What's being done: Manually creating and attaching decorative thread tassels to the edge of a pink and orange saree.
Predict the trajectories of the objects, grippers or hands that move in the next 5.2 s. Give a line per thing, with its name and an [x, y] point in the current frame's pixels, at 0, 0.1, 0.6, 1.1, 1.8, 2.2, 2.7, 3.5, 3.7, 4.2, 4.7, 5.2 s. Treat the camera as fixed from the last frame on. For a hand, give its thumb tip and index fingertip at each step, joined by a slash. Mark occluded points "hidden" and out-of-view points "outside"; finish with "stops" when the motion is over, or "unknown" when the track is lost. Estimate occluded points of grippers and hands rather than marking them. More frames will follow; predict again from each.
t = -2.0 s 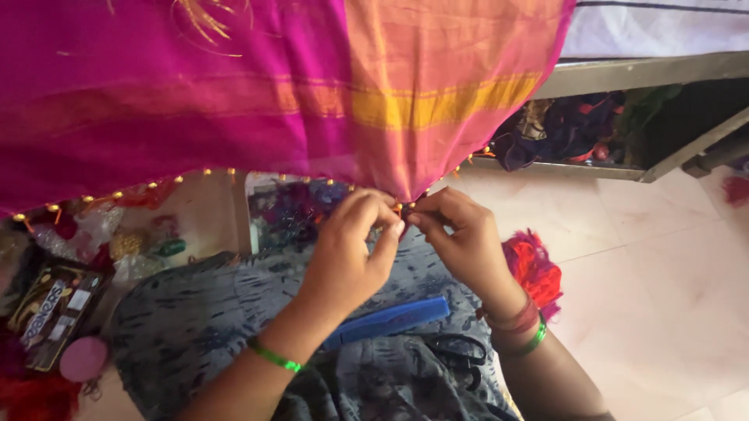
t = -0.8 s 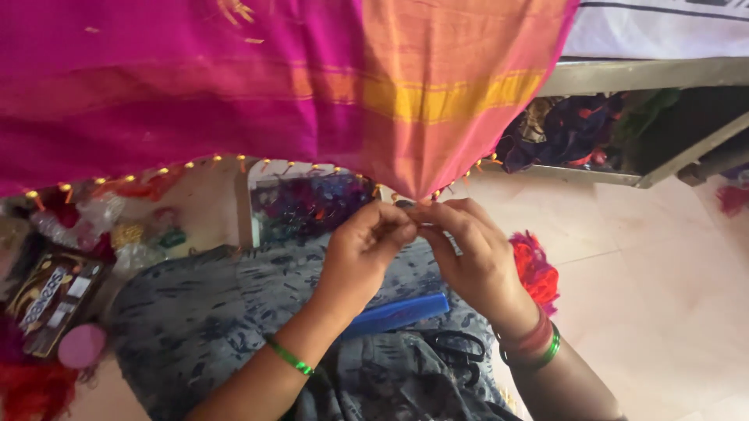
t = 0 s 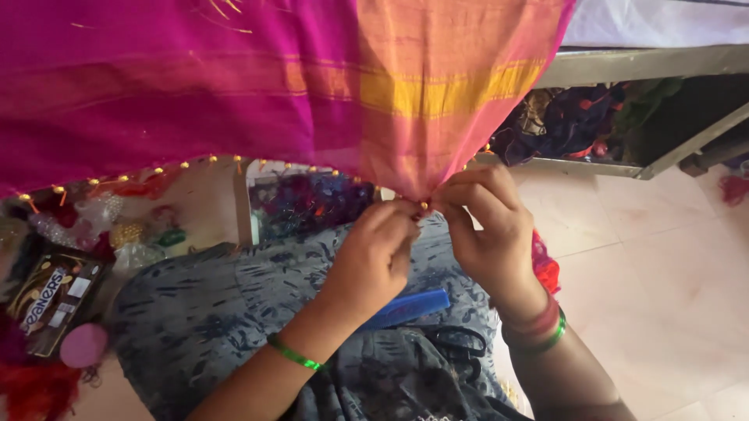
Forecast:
magenta thread bundle on a needle: hidden hidden [423, 205] [408, 227] [420, 221] [419, 212] [410, 219] [412, 220] [415, 208] hidden hidden hidden
short gold thread: [424, 214] [426, 213] [431, 224] [419, 216] [428, 211] [436, 215] [428, 223] [422, 221] [426, 232] [418, 222] [415, 210] [441, 217]
left hand: [414, 228]/[410, 223] [417, 235]/[418, 230] [401, 227]/[420, 209] [408, 222]/[406, 218] [418, 208]/[416, 210] [418, 213]/[410, 216] [400, 209]/[407, 192] [402, 218]/[399, 221] [418, 227]/[418, 220] [411, 232]/[412, 226] [411, 223]/[406, 220] [431, 224]/[425, 216]
right hand: [444, 198]/[444, 196] [441, 196]/[437, 189] [427, 231]/[426, 224] [441, 225]/[435, 217] [435, 230]/[435, 215] [453, 225]/[452, 215] [445, 235]/[445, 224] [450, 236]/[440, 222] [434, 251]/[430, 234] [423, 226]/[426, 200] [425, 227]/[416, 206] [453, 221]/[457, 213]

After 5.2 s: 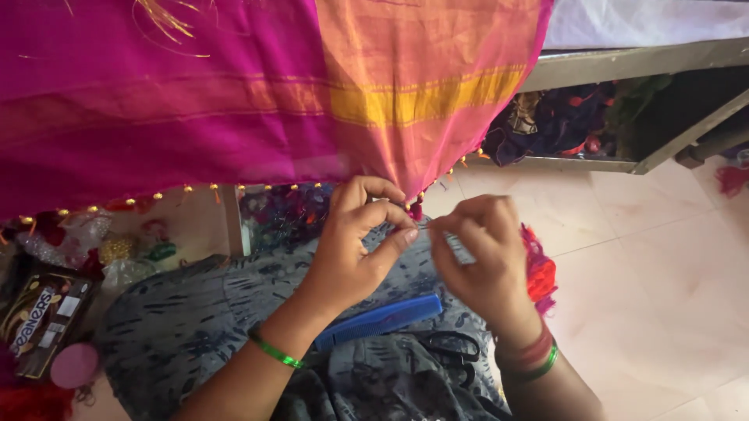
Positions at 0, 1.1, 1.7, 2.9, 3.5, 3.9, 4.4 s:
black-handled scissors: [442, 351] [442, 351] hidden [470, 290] [467, 276] [466, 280] [482, 283]
magenta thread bundle on a needle: hidden [387, 246] [382, 199] [391, 207] [391, 208] [385, 196] [381, 207]
short gold thread: [423, 227] [402, 225] [390, 200] [387, 202] [387, 204] hidden hidden
left hand: [412, 234]/[407, 227] [380, 217]/[376, 220] [393, 213]/[385, 210] [379, 211]/[374, 212] [378, 212]/[375, 213] [379, 189]/[381, 181] [389, 185]/[386, 180]
right hand: [435, 230]/[438, 223] [430, 239]/[432, 240] [443, 367]/[438, 355] [490, 342]/[494, 332] [494, 326]/[490, 319] [477, 331]/[495, 322] [497, 325]/[509, 321]

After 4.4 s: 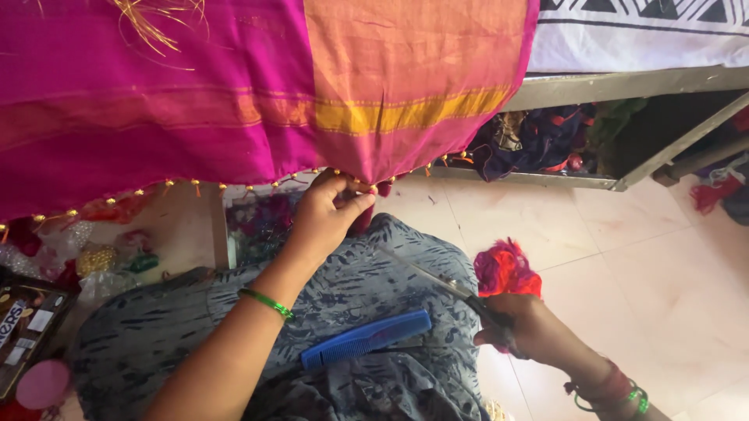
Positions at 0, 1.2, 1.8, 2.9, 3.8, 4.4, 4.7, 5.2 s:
black-handled scissors: [463, 294] [436, 215] [439, 232] hidden [411, 351] stops
magenta thread bundle on a needle: [362, 219] [371, 210] [368, 226] [321, 254] [372, 190] [319, 243] [358, 227] [328, 271]
left hand: [370, 197]/[366, 192] [371, 210]/[382, 211] [371, 216]/[376, 216] [316, 234]/[335, 239] [258, 256]/[245, 271] [315, 268]/[312, 271] [284, 265]/[278, 265] [328, 282]/[332, 270]
right hand: [479, 336]/[490, 331] [461, 270]/[480, 235] [455, 280]/[480, 265] [359, 283]/[342, 266] [364, 195]/[366, 184] [323, 240]/[323, 239] [390, 217]/[390, 214] [333, 279]/[334, 269]

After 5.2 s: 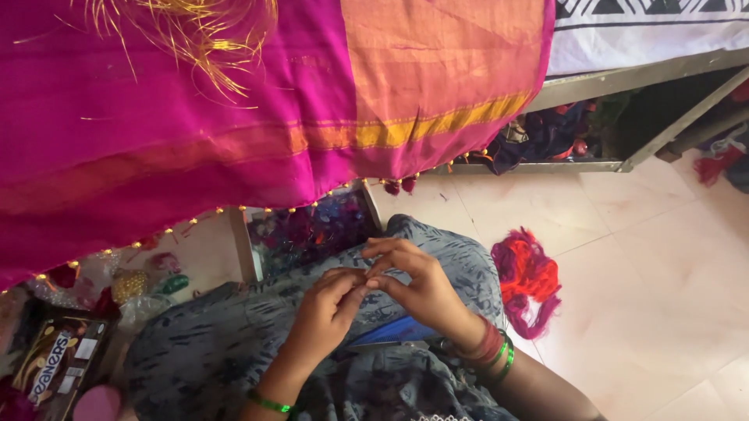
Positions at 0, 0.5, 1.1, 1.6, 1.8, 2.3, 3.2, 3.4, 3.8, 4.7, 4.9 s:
blue comb: [393, 332] [393, 332] [399, 321] [543, 228] [487, 246] [453, 257] [445, 286] [504, 255] [524, 260] [429, 313] [429, 313]
magenta thread bundle on a needle: [365, 277] [324, 277] [428, 267] [511, 259] [459, 254] [463, 268] [461, 277] [453, 281] [432, 279] [426, 255] [476, 250]
left hand: [365, 288]/[367, 276] [323, 278]/[328, 272] [301, 271]/[299, 265] [488, 257]/[488, 249] [472, 279]/[470, 274] [445, 300]/[443, 301] [433, 299]/[436, 299] [430, 301]/[431, 302] [412, 281]/[413, 283] [395, 277]/[391, 279] [384, 237]/[373, 205]
right hand: [372, 285]/[372, 275] [417, 321]/[407, 303] [439, 322]/[436, 309] [541, 271]/[542, 266] [510, 292]/[512, 285] [485, 301]/[486, 285] [488, 322]/[486, 304] [515, 296]/[517, 294] [531, 295]/[529, 292] [499, 220]/[492, 217] [531, 213]/[529, 209]

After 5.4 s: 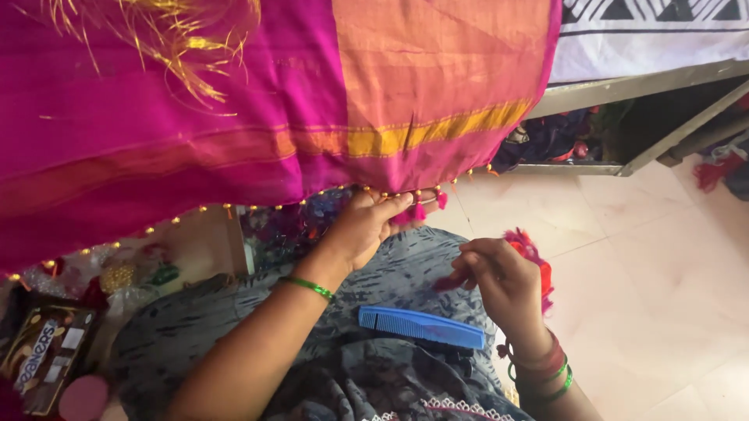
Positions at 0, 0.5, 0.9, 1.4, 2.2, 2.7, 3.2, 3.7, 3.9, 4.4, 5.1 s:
pink and orange saree: [297, 124] [304, 126] [301, 129] [307, 129] [307, 119] [305, 115] [301, 120] [293, 125] [292, 128] [291, 137] [285, 145]
magenta thread bundle on a needle: [448, 283] [444, 281] [448, 292] [404, 290] [384, 303] [403, 301] [386, 282] [374, 277] [351, 251] [329, 261] [330, 263]
left hand: [409, 196]/[426, 187] [402, 202]/[426, 198] [387, 211]/[387, 182] [333, 208]/[334, 200] [331, 229]/[334, 227] [327, 215]/[324, 208] [331, 235]/[332, 220] [340, 257]/[337, 240] [341, 261]/[341, 247] [346, 265]/[347, 258] [346, 270]/[347, 260]
right hand: [473, 255]/[464, 249] [468, 261]/[461, 256] [463, 267]/[458, 261] [420, 276]/[418, 268] [401, 288]/[397, 281] [405, 289]/[401, 282] [379, 272]/[378, 260] [381, 253]/[356, 237] [381, 255]/[353, 243] [377, 256]/[355, 244] [372, 251]/[356, 242]

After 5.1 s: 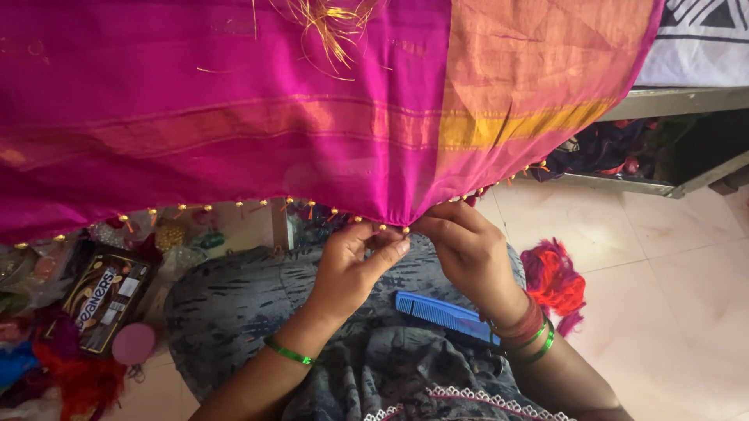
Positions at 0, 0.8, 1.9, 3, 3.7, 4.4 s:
pink and orange saree: [380, 111] [378, 104] [373, 97] [371, 103] [365, 113] [370, 107]
magenta thread bundle on a needle: [389, 239] [410, 247] [430, 246] [457, 206] [468, 199] [442, 231]
left hand: [402, 247]/[404, 238] [408, 252]/[405, 240] [420, 228]/[433, 232] [423, 226]/[427, 241] [416, 223]/[433, 221] [385, 253]/[392, 253]
right hand: [431, 231]/[419, 219] [444, 243]/[439, 243] [453, 237]/[456, 235] [532, 168]/[547, 166] [551, 167]/[563, 166] [530, 200]/[534, 193]

